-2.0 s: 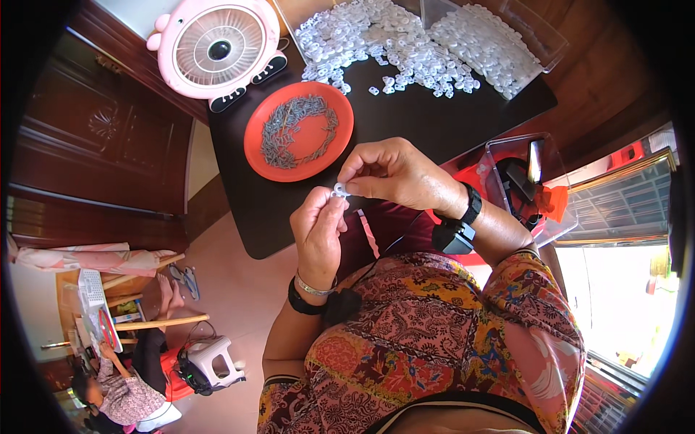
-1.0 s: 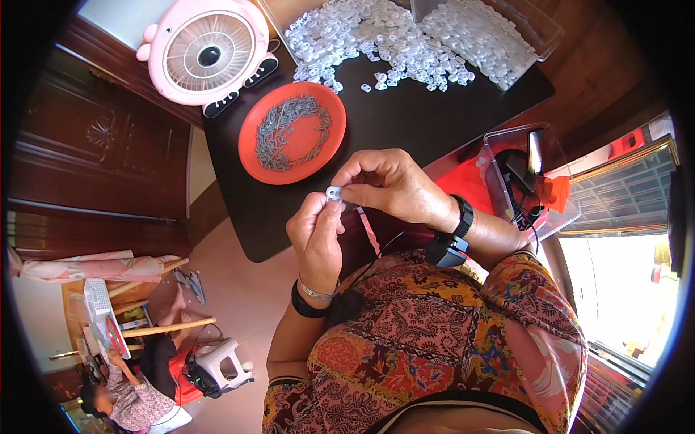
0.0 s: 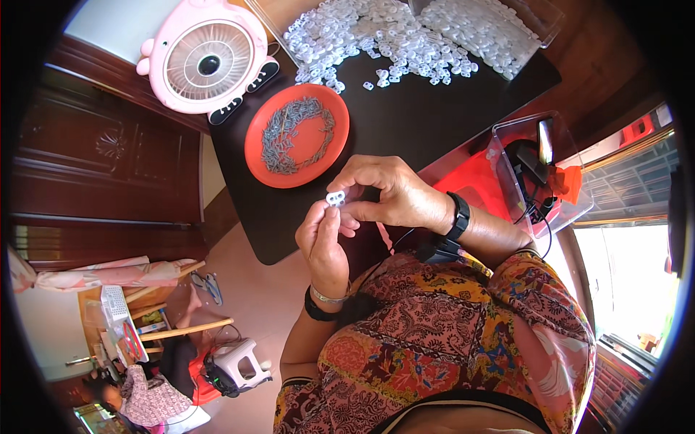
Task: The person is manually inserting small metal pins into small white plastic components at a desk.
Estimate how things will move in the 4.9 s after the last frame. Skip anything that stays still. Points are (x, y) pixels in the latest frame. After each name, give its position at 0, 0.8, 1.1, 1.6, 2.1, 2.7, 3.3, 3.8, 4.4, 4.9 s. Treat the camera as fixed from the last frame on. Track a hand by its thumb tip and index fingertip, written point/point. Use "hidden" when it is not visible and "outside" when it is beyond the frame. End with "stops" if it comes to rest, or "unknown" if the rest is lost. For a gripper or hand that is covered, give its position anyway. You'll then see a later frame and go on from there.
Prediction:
small white plastic base piece: (335, 202) (341, 209) (346, 208) (349, 205) hidden hidden hidden hidden hidden hidden
small white plastic cap piece: (336, 196) (342, 207) (347, 206) (350, 204) hidden hidden hidden hidden hidden hidden
small white plastic base piece: (368, 85) (368, 85) (368, 85) (368, 85) (368, 85) (365, 89) (328, 221) (313, 217) (305, 220) (301, 224)
left hand: (329, 207)/(346, 211) (326, 205)/(342, 213) (329, 205)/(341, 214) (327, 206)/(344, 215) (321, 210)/(339, 213) (322, 215)/(339, 220) (324, 213)/(343, 215) (314, 216)/(326, 222) (310, 218)/(316, 225) (307, 221)/(314, 225)
right hand: (347, 210)/(335, 193) (344, 223)/(338, 201) (345, 222)/(341, 202) (354, 211)/(349, 190) (422, 25)/(417, 17) (368, 88)/(371, 83) (344, 218)/(336, 213) (325, 205)/(320, 197) (330, 117)/(333, 115) (297, 156)/(296, 152)

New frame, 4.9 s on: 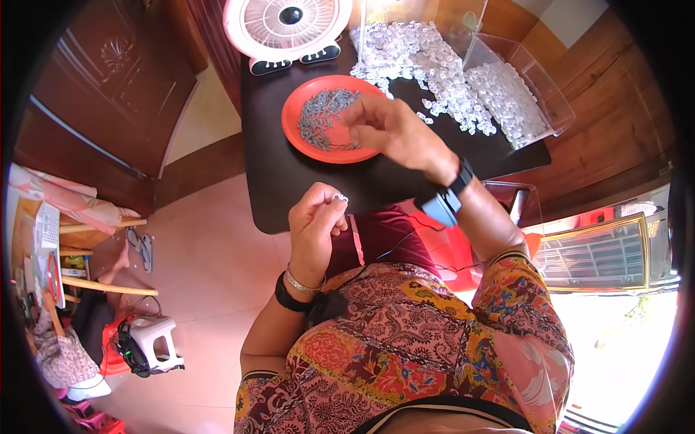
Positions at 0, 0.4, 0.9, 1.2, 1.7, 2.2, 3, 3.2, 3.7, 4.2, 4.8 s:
small white plastic base piece: (341, 197) (359, 193) (360, 140) (332, 147) (323, 175) (356, 251) (360, 220) (374, 207) stops
small metal pin: hidden (364, 187) (363, 181) (362, 178) (362, 178) (370, 187) (382, 201) (386, 200) (388, 198) (384, 200) (383, 200)
left hand: (340, 199)/(342, 205) (352, 196)/(356, 203) (349, 145)/(355, 156) (322, 149)/(329, 158) (313, 178)/(320, 184) (348, 245)/(354, 252) (352, 225)/(355, 233) (363, 210)/(363, 221) stops
right hand: (354, 135)/(351, 131) (370, 177)/(366, 182) (358, 133)/(355, 142) (364, 126)/(365, 135) (380, 184)/(381, 181) (366, 204)/(372, 196) (383, 193)/(381, 199) (386, 191)/(380, 199) (382, 193)/(378, 198) (379, 197)/(373, 201) (379, 198)/(373, 204)

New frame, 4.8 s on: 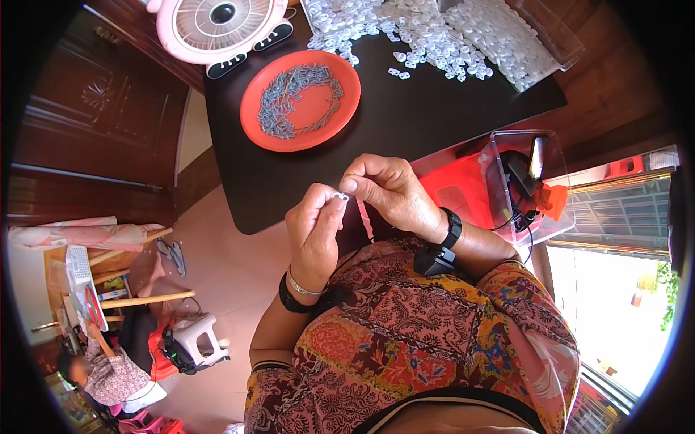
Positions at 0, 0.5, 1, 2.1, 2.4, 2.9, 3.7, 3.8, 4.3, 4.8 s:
small white plastic base piece: (341, 196) (340, 199) (340, 201) (314, 97) (320, 125) (338, 238) (298, 209) (300, 215) (293, 195) (340, 115)
small metal pin: (341, 191) (341, 196) (339, 196) (312, 89) (325, 125) (313, 162) (301, 204) (303, 211) (296, 189) (350, 110)
left hand: (339, 199)/(341, 207) (341, 201)/(340, 213) (336, 203)/(338, 214) (313, 96)/(316, 114) (318, 125)/(323, 146) (336, 241)/(332, 254) (290, 211)/(300, 224) (290, 216)/(300, 228) (283, 199)/(296, 206) (330, 116)/(342, 132)
right hand: (347, 184)/(345, 191) (345, 188)/(350, 195) (345, 190)/(345, 197) (314, 82)/(317, 95) (340, 106)/(325, 115) (348, 241)/(354, 227) (453, 84)/(449, 81) (441, 80)/(439, 79) (408, 106)/(407, 105) (441, 99)/(438, 97)

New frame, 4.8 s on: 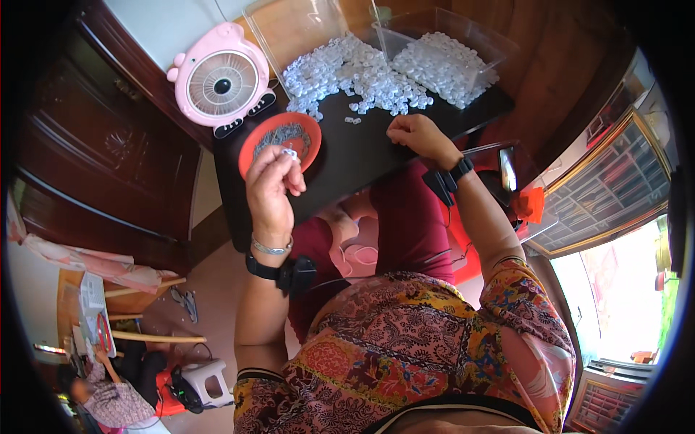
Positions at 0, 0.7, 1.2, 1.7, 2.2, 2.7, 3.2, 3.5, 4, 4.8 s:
small white plastic base piece: (290, 153) (302, 122) (296, 136) (224, 100) (250, 67) (255, 70) (252, 70) (254, 70) (251, 69) (257, 72)
small metal pin: (291, 148) (302, 117) (297, 131) (224, 94) (250, 63) hidden hidden hidden hidden hidden
small white plastic cap piece: hidden (356, 111) (344, 106) (272, 88) (250, 62) (259, 56) (255, 56) (261, 53) (253, 62) (254, 60)
left hand: (283, 154)/(293, 165) (295, 121)/(306, 128) (290, 136)/(301, 138) (214, 103)/(228, 104) (245, 68)/(257, 73) (249, 72)/(258, 78) (248, 71)/(254, 81) (250, 70)/(258, 77) (247, 69)/(255, 78) (256, 73)/(257, 83)
right hand: (390, 136)/(390, 136) (356, 115)/(363, 109) (346, 108)/(344, 103) (274, 86)/(265, 87) (259, 61)/(252, 58) (267, 55)/(260, 52) (262, 55)/(255, 52) stops

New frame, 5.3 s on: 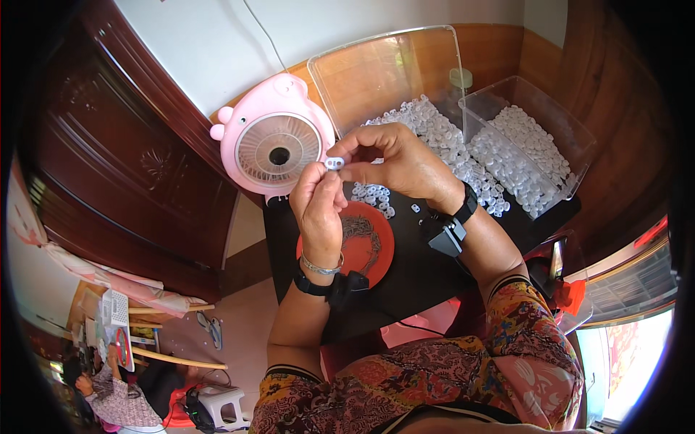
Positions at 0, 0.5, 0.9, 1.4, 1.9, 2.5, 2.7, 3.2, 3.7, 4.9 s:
left hand: (332, 171)/(336, 184) (321, 167)/(337, 174) (317, 168)/(334, 175) (316, 172)/(328, 193) (302, 178)/(318, 196) (251, 293)/(259, 288) (276, 317)/(271, 307) (288, 320)/(277, 305) (293, 313)/(282, 298) (352, 311)/(356, 298)
right hand: (343, 175)/(332, 161) (340, 189)/(329, 168) (337, 186)/(331, 160) (334, 190)/(331, 170) (334, 188)/(332, 163) (576, 135)/(576, 125) (582, 192)/(589, 187) (562, 189)/(564, 184) (569, 189)/(570, 185) (412, 236)/(408, 229)

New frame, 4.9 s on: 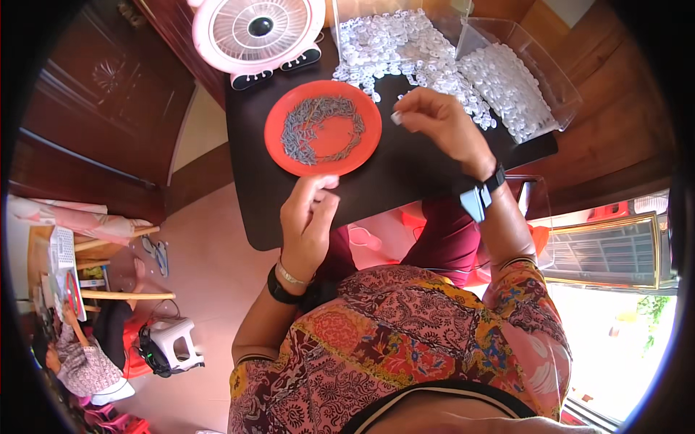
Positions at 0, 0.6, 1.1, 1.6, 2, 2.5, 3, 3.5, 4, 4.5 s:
small white plastic base piece: (396, 117) (351, 196) (328, 189) (329, 187) (326, 187) (332, 188) (337, 155) (335, 151) (337, 146) (316, 128)
small metal pin: hidden hidden hidden hidden (333, 128) (333, 131) (329, 142) (328, 139) (325, 138) (321, 137)
left hand: (330, 195)/(335, 180) (341, 191)/(350, 196) (326, 192)/(334, 198) (325, 190)/(333, 192) (322, 189)/(330, 193) (329, 189)/(333, 192) (334, 159)/(337, 163) (331, 153)/(332, 153) (334, 146)/(333, 146) (310, 127)/(321, 132)
right hand: (405, 120)/(400, 113) (360, 202)/(353, 190) (364, 133)/(362, 128) (346, 123)/(347, 119) (340, 127)/(334, 124) (335, 128)/(350, 140) (330, 142)/(336, 154) (328, 138)/(339, 155) (331, 131)/(333, 148) (329, 140)/(321, 132)

